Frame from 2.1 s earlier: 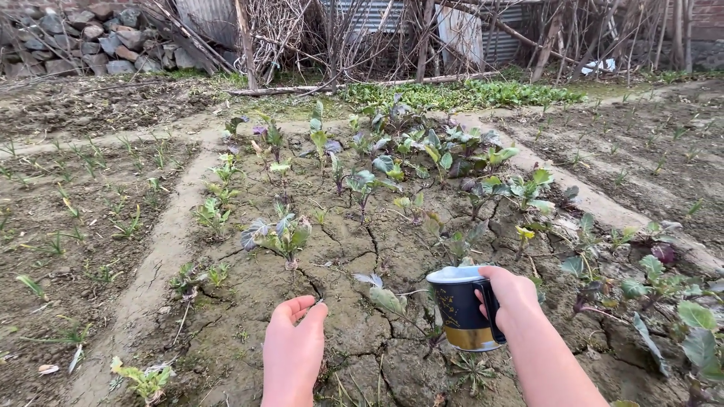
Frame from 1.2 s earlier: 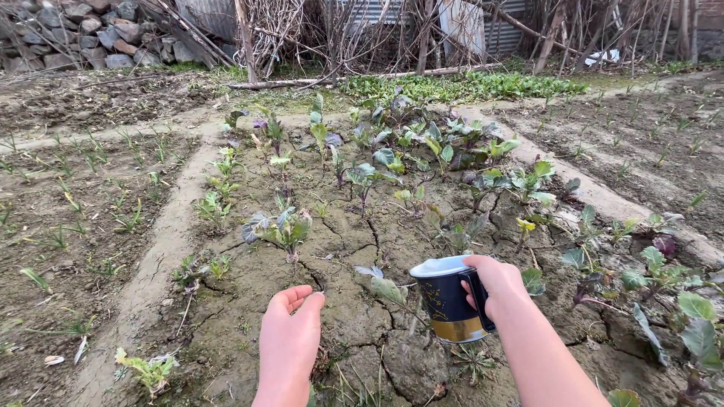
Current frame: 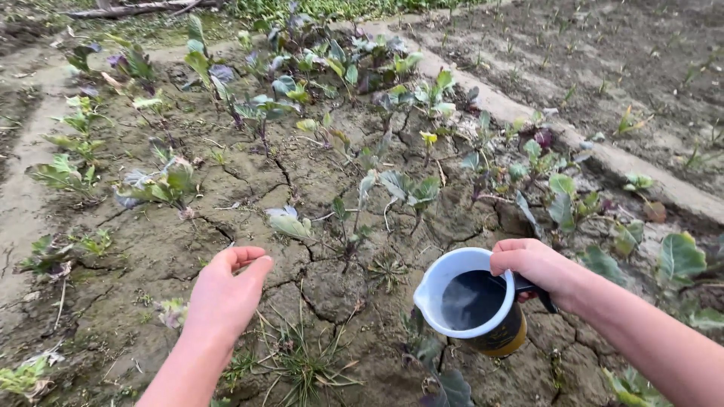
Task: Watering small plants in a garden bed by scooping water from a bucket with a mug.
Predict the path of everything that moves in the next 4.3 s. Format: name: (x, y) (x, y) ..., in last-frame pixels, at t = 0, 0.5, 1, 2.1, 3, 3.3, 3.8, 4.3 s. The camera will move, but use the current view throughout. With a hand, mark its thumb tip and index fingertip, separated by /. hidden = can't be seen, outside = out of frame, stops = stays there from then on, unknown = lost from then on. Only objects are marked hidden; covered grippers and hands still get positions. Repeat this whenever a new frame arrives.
black and yellow mug with white rim: (473, 302) (477, 316) (488, 318) (486, 314) (475, 313) (461, 310) (319, 329) (260, 365)
left hand: (270, 261)/(267, 257) (257, 264)/(258, 260) (258, 264)/(259, 259) (259, 262)/(260, 257) (252, 259)/(257, 255) (236, 255)/(232, 253) (183, 378)/(173, 376) outside
right hand: (492, 272)/(498, 270) (494, 289)/(504, 283) (501, 288)/(511, 282) (499, 284)/(509, 278) (487, 281)/(499, 277) (470, 279)/(479, 278) (326, 292)/(335, 291) (262, 323)/(268, 315)

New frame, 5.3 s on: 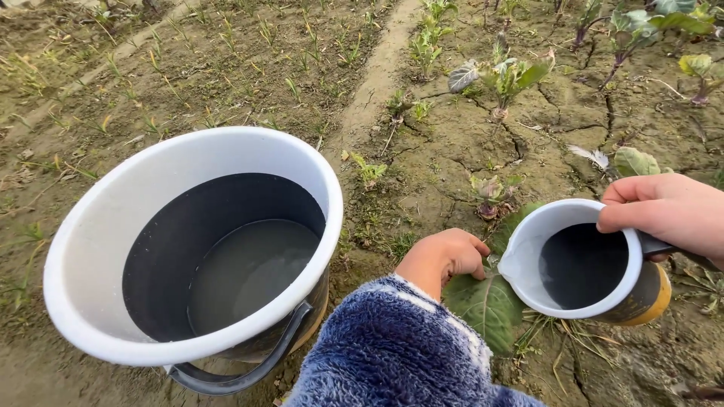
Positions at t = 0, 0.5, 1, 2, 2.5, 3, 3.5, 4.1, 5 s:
black and yellow mug with white rim: (583, 262) (590, 254) (597, 256) (582, 245) (582, 245) (585, 241) (599, 231) (606, 227) (712, 258)
left hand: (480, 276)/(489, 252) (465, 268)/(480, 254) (448, 258)/(451, 251) (430, 243)/(433, 254) (432, 249)/(433, 254) (438, 252)/(436, 254) (447, 223)/(449, 229) (448, 217)/(446, 223) (533, 210)/(527, 208)
right hand: (597, 224)/(616, 225) (601, 216)/(617, 226) (606, 217)/(627, 226) (582, 210)/(603, 215) (582, 208)/(603, 212) (585, 205)/(605, 209) (600, 189)/(625, 197) (602, 182)/(626, 193) (711, 209)/outside

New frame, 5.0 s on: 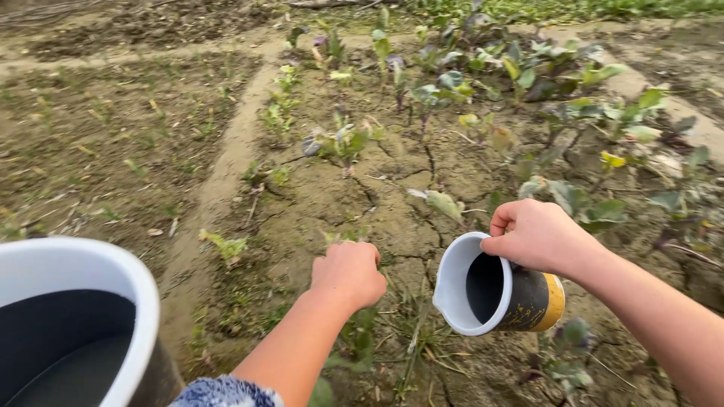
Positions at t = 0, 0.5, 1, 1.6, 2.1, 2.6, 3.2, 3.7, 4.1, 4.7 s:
black and yellow mug with white rim: (498, 287) (612, 306) (678, 350) outside outside outside outside outside outside outside
left hand: (377, 276)/(376, 271) (479, 279)/(473, 279) (476, 304)/(471, 298) (501, 328)/(497, 325) (496, 321)/(492, 315) (500, 316)/(500, 311) (499, 315)/(500, 309) (499, 313)/(500, 307) stops
right hand: (486, 250)/(499, 248) (603, 264)/(621, 263) (658, 300)/(681, 299) (708, 374)/outside outside outside outside outside outside outside

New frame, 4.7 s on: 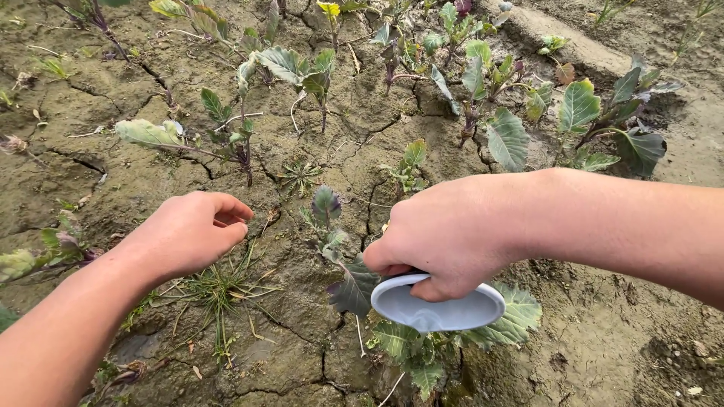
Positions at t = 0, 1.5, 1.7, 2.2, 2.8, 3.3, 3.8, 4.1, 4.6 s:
black and yellow mug with white rim: (438, 295) (423, 296) (448, 291) (519, 216) (593, 175) (586, 195) (567, 187) (438, 131) outside
left hand: (241, 226)/(254, 218) (238, 224)/(252, 214) (245, 220)/(256, 210) (244, 212)/(254, 200) (239, 215)/(251, 206) (239, 212)/(251, 203) (228, 193)/(241, 186) (53, 117)/(84, 105) outside
right hand: (416, 289)/(412, 273) (408, 299)/(397, 276) (431, 290)/(421, 272) (513, 206)/(518, 184) (582, 167)/(578, 152) (575, 188)/(566, 171) (543, 175)/(541, 157) (426, 109)/(445, 92) outside

